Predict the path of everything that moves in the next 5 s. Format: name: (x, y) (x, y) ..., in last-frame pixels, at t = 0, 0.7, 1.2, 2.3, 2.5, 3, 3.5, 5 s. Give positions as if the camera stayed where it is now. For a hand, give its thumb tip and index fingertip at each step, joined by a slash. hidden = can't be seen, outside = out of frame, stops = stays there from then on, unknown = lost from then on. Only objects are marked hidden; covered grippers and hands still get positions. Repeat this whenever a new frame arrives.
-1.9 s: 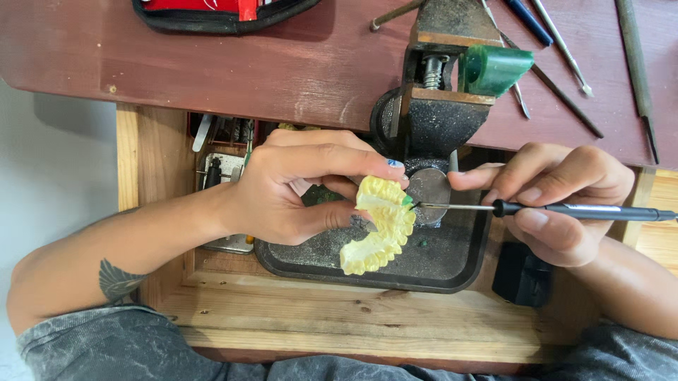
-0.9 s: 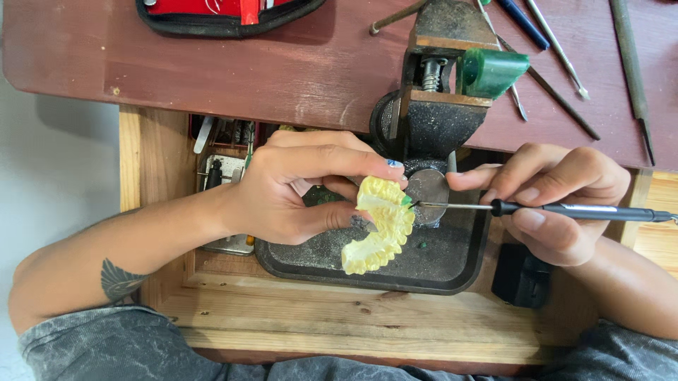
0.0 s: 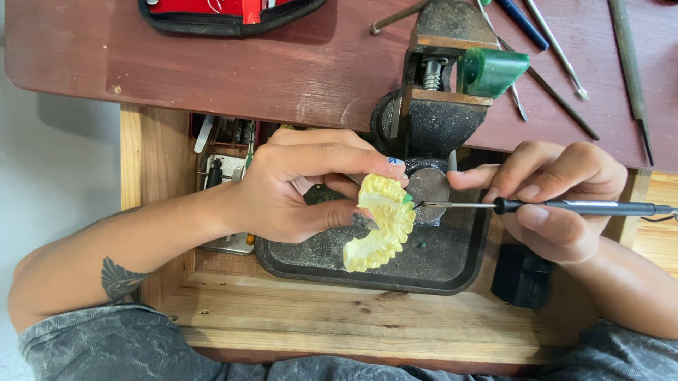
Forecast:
yellow dental arch model: (391, 223) (389, 221) (389, 222) (388, 221) (388, 220) (390, 213) (384, 206) (389, 229)
black electric wax pen with metal tip: (550, 206) (550, 202) (545, 203) (560, 188) (620, 155) (618, 106) stops
left hand: (375, 211)/(393, 169) (374, 206)/(393, 170) (375, 207)/(393, 169) (368, 202)/(391, 170) (373, 203)/(393, 163) (364, 202)/(391, 154) (361, 201)/(384, 146) (369, 226)/(395, 178)
right hand: (531, 211)/(537, 200) (530, 207)/(536, 197) (523, 204)/(531, 196) (547, 194)/(546, 182) (632, 158)/(623, 144) (603, 106)/(616, 100) (599, 100)/(614, 95) (598, 97)/(613, 94)

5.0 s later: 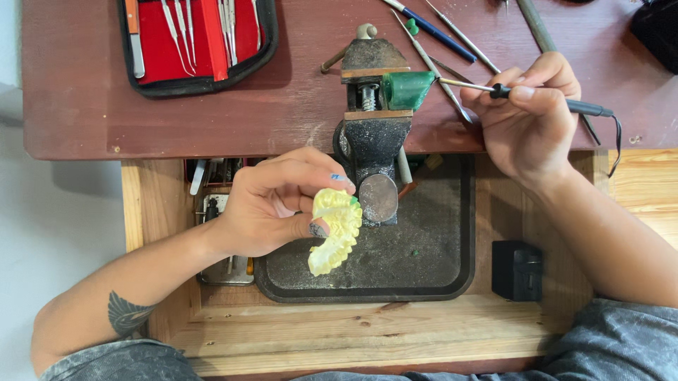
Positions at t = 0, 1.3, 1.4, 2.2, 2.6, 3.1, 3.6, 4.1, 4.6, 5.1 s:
yellow dental arch model: (341, 230) (361, 234) (360, 233) (360, 235) (360, 235) (359, 235) (359, 235) (354, 234) (353, 229) (352, 227)
black electric wax pen with metal tip: (528, 97) (479, 207) (479, 207) (478, 205) (478, 202) (479, 198) (479, 197) (530, 125) (522, 108) (522, 107)
left hand: (324, 229)/(339, 186) (345, 253)/(327, 215) (340, 253)/(327, 216) (346, 254)/(327, 217) (347, 254)/(326, 219) (347, 251)/(327, 219) (345, 249)/(328, 217) (327, 240)/(325, 215) (334, 230)/(330, 200) (325, 225)/(332, 203)
right hand: (513, 95)/(523, 92) (463, 213)/(469, 201) (462, 214)/(469, 203) (459, 212)/(466, 200) (458, 209)/(465, 198) (462, 205)/(467, 196) (461, 204)/(467, 195) (525, 123)/(528, 118) (516, 111)/(522, 103) (516, 109)/(522, 99)

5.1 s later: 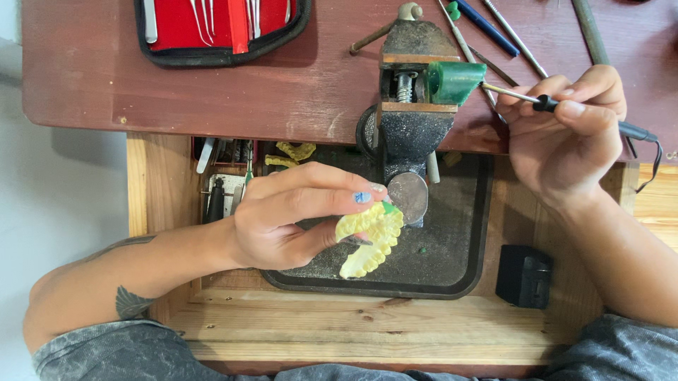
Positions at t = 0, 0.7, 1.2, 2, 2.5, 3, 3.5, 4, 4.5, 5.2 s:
black electric wax pen with metal tip: (570, 111) (570, 111) (570, 110) (519, 213) (515, 209) (517, 208) (519, 208) (520, 208) (521, 203) (518, 198)
left hand: (353, 225)/(363, 202) (355, 226)/(364, 203) (350, 222)/(360, 203) (357, 235)/(356, 201) (356, 235)/(355, 201) (347, 226)/(357, 201) (353, 224)/(358, 202) (358, 228)/(360, 199) (354, 227)/(354, 184) (352, 218)/(360, 168)
right hand: (563, 113)/(571, 102) (560, 112)/(570, 103) (560, 108)/(570, 104) (497, 219)/(507, 205) (495, 214)/(505, 203) (496, 211)/(504, 201) (498, 211)/(506, 202) (498, 212)/(508, 201) (507, 209)/(510, 196) (501, 202)/(506, 193)

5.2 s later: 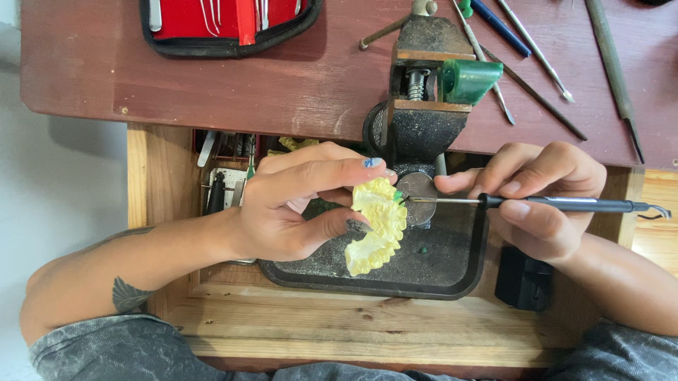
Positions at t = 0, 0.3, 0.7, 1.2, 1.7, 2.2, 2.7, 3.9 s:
yellow dental arch model: (383, 222) (383, 223) (383, 225) (384, 225) (383, 225) (380, 220) (367, 199) (377, 208)
black electric wax pen with metal tip: (530, 202) (530, 203) (530, 202) (531, 202) (532, 202) (579, 163) (588, 116) (584, 115)
left hand: (361, 218)/(372, 167) (359, 221)/(372, 171) (362, 220)/(371, 172) (363, 219)/(370, 179) (362, 220)/(371, 172) (356, 212)/(369, 161) (333, 193)/(353, 137) (354, 260)/(361, 133)
right hand: (512, 206)/(517, 197) (511, 206)/(518, 197) (513, 203)/(518, 194) (514, 206)/(519, 197) (514, 206)/(519, 196) (571, 163)/(572, 156) (575, 117)/(586, 106) (569, 113)/(583, 107)

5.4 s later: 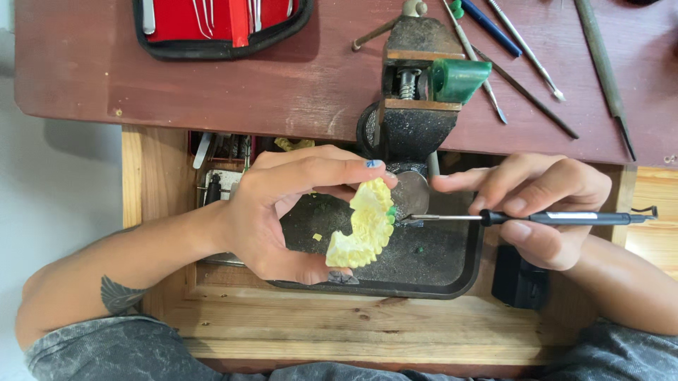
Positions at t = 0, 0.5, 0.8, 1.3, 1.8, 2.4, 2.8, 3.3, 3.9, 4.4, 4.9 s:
black electric wax pen with metal tip: (530, 218) (521, 220) (520, 218) (518, 217) (518, 216) (519, 216) (519, 216) (519, 214) (537, 209) (521, 249) (518, 251)
left hand: (343, 269)/(373, 169) (335, 265)/(371, 164) (338, 262)/(371, 162) (339, 264)/(370, 160) (341, 264)/(371, 161) (341, 265)/(372, 163) (342, 266)/(373, 163) (340, 265)/(374, 160) (344, 264)/(355, 177) (368, 256)/(366, 187) (370, 258)/(362, 192)
right hand: (510, 227)/(518, 214) (499, 227)/(510, 217) (499, 225)/(507, 214) (497, 225)/(508, 212) (495, 224)/(508, 212) (496, 224)/(509, 212) (495, 223)/(509, 211) (501, 220)/(511, 209) (532, 217)/(536, 202) (485, 243)/(511, 236) (481, 245)/(505, 239)

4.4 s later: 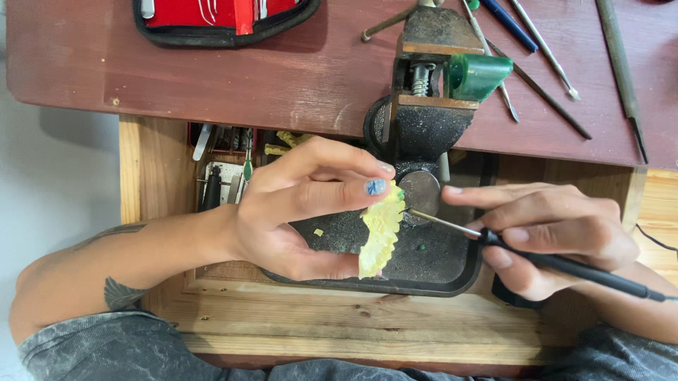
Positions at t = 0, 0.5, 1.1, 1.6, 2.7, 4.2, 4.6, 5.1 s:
yellow dental arch model: (382, 226) (382, 229) (383, 230) (382, 230) (381, 227) (379, 210) (383, 202) (383, 203)
black electric wax pen with metal tip: (535, 255) (531, 257) (530, 257) (529, 259) (528, 261) (606, 112) (598, 111) (597, 110)
left hand: (377, 260)/(378, 189) (378, 262)/(373, 194) (375, 264)/(372, 194) (373, 264)/(373, 190) (374, 266)/(370, 185) (340, 253)/(367, 148) (349, 242)/(373, 175) (344, 242)/(375, 184)
right hand: (496, 248)/(525, 242) (491, 249)/(518, 244) (488, 247)/(513, 245) (487, 250)/(509, 243) (489, 252)/(511, 246) (587, 113)/(604, 100) (576, 112)/(598, 103) (575, 111)/(597, 102)

